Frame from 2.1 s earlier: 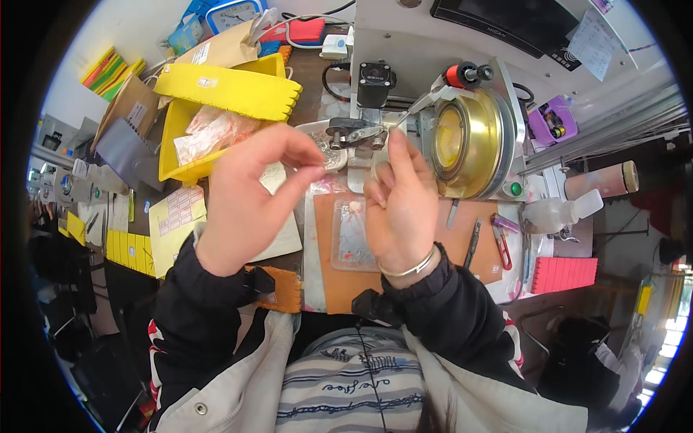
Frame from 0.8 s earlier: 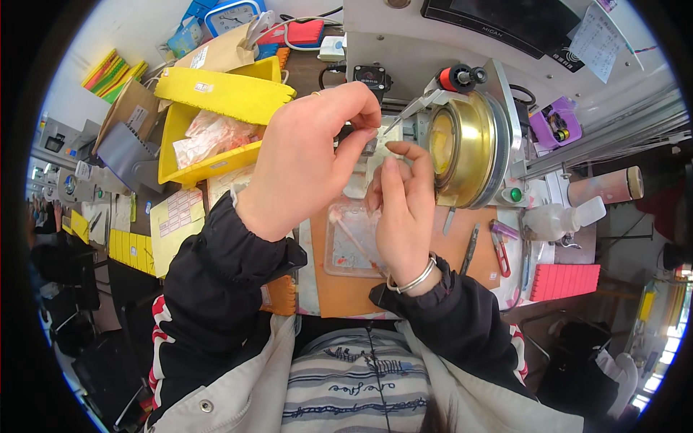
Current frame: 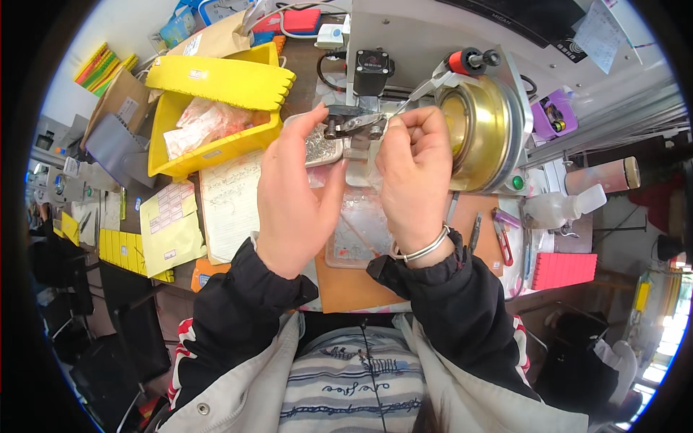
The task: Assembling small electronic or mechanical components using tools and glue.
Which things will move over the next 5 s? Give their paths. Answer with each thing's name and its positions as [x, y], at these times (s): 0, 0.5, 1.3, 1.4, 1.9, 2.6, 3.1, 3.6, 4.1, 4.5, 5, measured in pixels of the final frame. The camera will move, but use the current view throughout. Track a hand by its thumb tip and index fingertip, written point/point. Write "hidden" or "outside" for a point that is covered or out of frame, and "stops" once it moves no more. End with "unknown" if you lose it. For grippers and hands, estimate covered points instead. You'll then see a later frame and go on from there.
left hand: [334, 159]/[318, 107] [343, 186]/[327, 136] [327, 168]/[332, 147] [317, 167]/[317, 143] [354, 207]/[371, 202] [414, 249]/[446, 245] [483, 249]/[516, 230] [535, 280]/[533, 262] [459, 232]/[466, 233] [438, 243]/[456, 242] [292, 143]/[295, 118]
right hand: [388, 121]/[395, 125] [400, 125]/[398, 127] [405, 189]/[398, 175] [386, 185]/[383, 174] [573, 192]/[595, 178] [630, 191]/[629, 181] [608, 235]/[606, 217] [580, 234]/[580, 217] [627, 256]/[640, 241] [470, 267]/[478, 244] [557, 175]/[558, 171]

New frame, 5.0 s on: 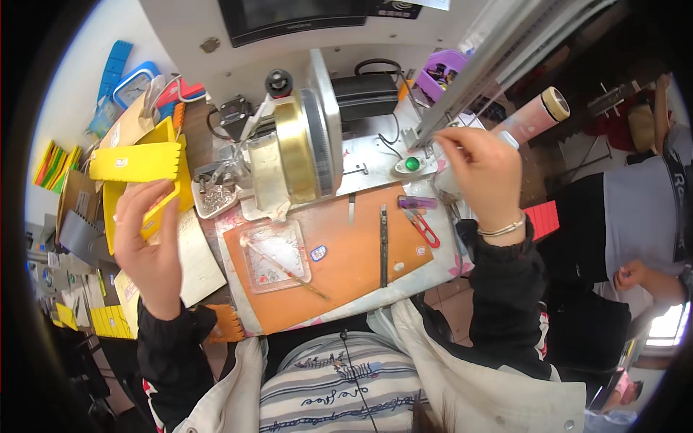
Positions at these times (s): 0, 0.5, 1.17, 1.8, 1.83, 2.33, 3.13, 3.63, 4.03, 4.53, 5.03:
left hand: [178, 203]/[171, 186] [288, 151]/[285, 136] [239, 168]/[236, 162] [223, 177]/[218, 172] [223, 177]/[218, 172] [198, 175]/[196, 174] [193, 197]/[188, 157] [206, 199]/[211, 156] [208, 196]/[215, 154] [219, 195]/[228, 152] [194, 174]/[195, 136]
right hand: [443, 139]/[443, 135] [326, 142]/[317, 138] [340, 137]/[334, 134] [371, 140]/[369, 135] [372, 140]/[369, 135] [398, 131]/[398, 123] [463, 150]/[460, 140] [469, 130]/[470, 128] [463, 132]/[464, 133] [465, 156]/[471, 135] [241, 198]/[260, 165]

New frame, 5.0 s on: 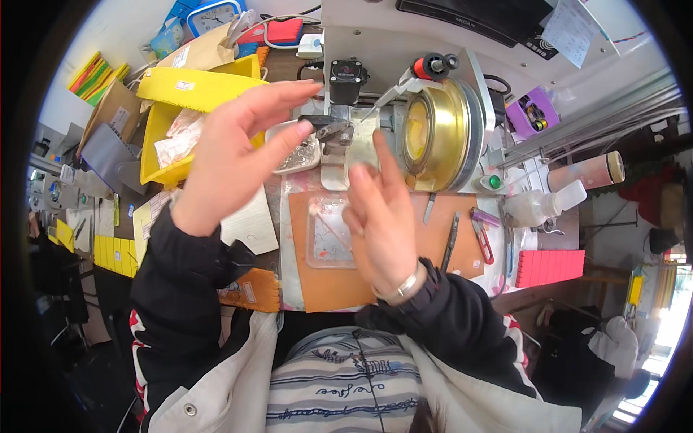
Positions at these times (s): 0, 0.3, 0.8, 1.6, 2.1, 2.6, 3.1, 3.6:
thin glue brush: [336, 235] [336, 235] [336, 235] [336, 235] [339, 238] [343, 242] [409, 265] [401, 224]
left hand: [300, 124]/[312, 83] [323, 94]/[343, 78] [346, 107]/[354, 87] [350, 123]/[360, 107] [350, 172]/[365, 154] [351, 172]/[366, 166] [345, 163]/[361, 161] [343, 159]/[360, 158]
right hand: [344, 168]/[360, 139] [367, 143]/[357, 140] [383, 146]/[367, 146] [368, 134]/[360, 135] [374, 182]/[372, 197] [382, 272]/[363, 257] [397, 263]/[395, 248] [409, 241]/[407, 228]

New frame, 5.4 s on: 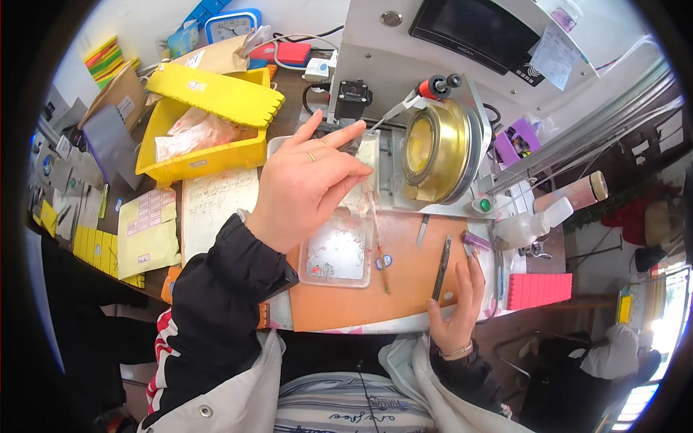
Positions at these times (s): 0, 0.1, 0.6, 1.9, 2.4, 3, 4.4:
left hand: [349, 177]/[358, 177] [350, 179]/[360, 179] [346, 183]/[359, 180] [358, 185]/[366, 179] [364, 174]/[361, 172] [356, 167]/[356, 163] [338, 163]/[341, 156]
right hand: [432, 301]/[459, 267] [433, 302]/[455, 270] [428, 304]/[442, 280] [431, 303]/[438, 286] outside outside unknown

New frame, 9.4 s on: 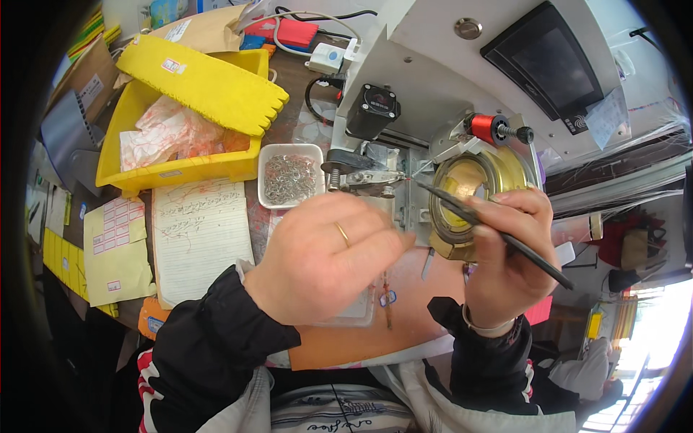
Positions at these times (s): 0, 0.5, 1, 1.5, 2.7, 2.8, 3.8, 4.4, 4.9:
black tweezers: [494, 231] [473, 322] [421, 307] stops
red thread snips: [472, 291] [472, 291] [472, 291] [474, 298] [413, 262] [413, 257] [401, 236] [429, 314] [483, 294]
left hand: [380, 262]/[402, 245] [370, 267]/[394, 257] [114, 135]/[137, 82] [106, 105]/[109, 85] [355, 177]/[355, 168] [355, 179]/[355, 169] [396, 184]/[385, 180] [380, 176]/[377, 165] [132, 118]/[148, 95]
right hand: [456, 228]/[480, 209] [467, 314]/[472, 308] [462, 320]/[466, 300] [479, 309]/[487, 298] [427, 235]/[382, 273] [428, 227]/[387, 266] [410, 205]/[388, 240] [440, 286]/[373, 305] [483, 295]/[492, 276]

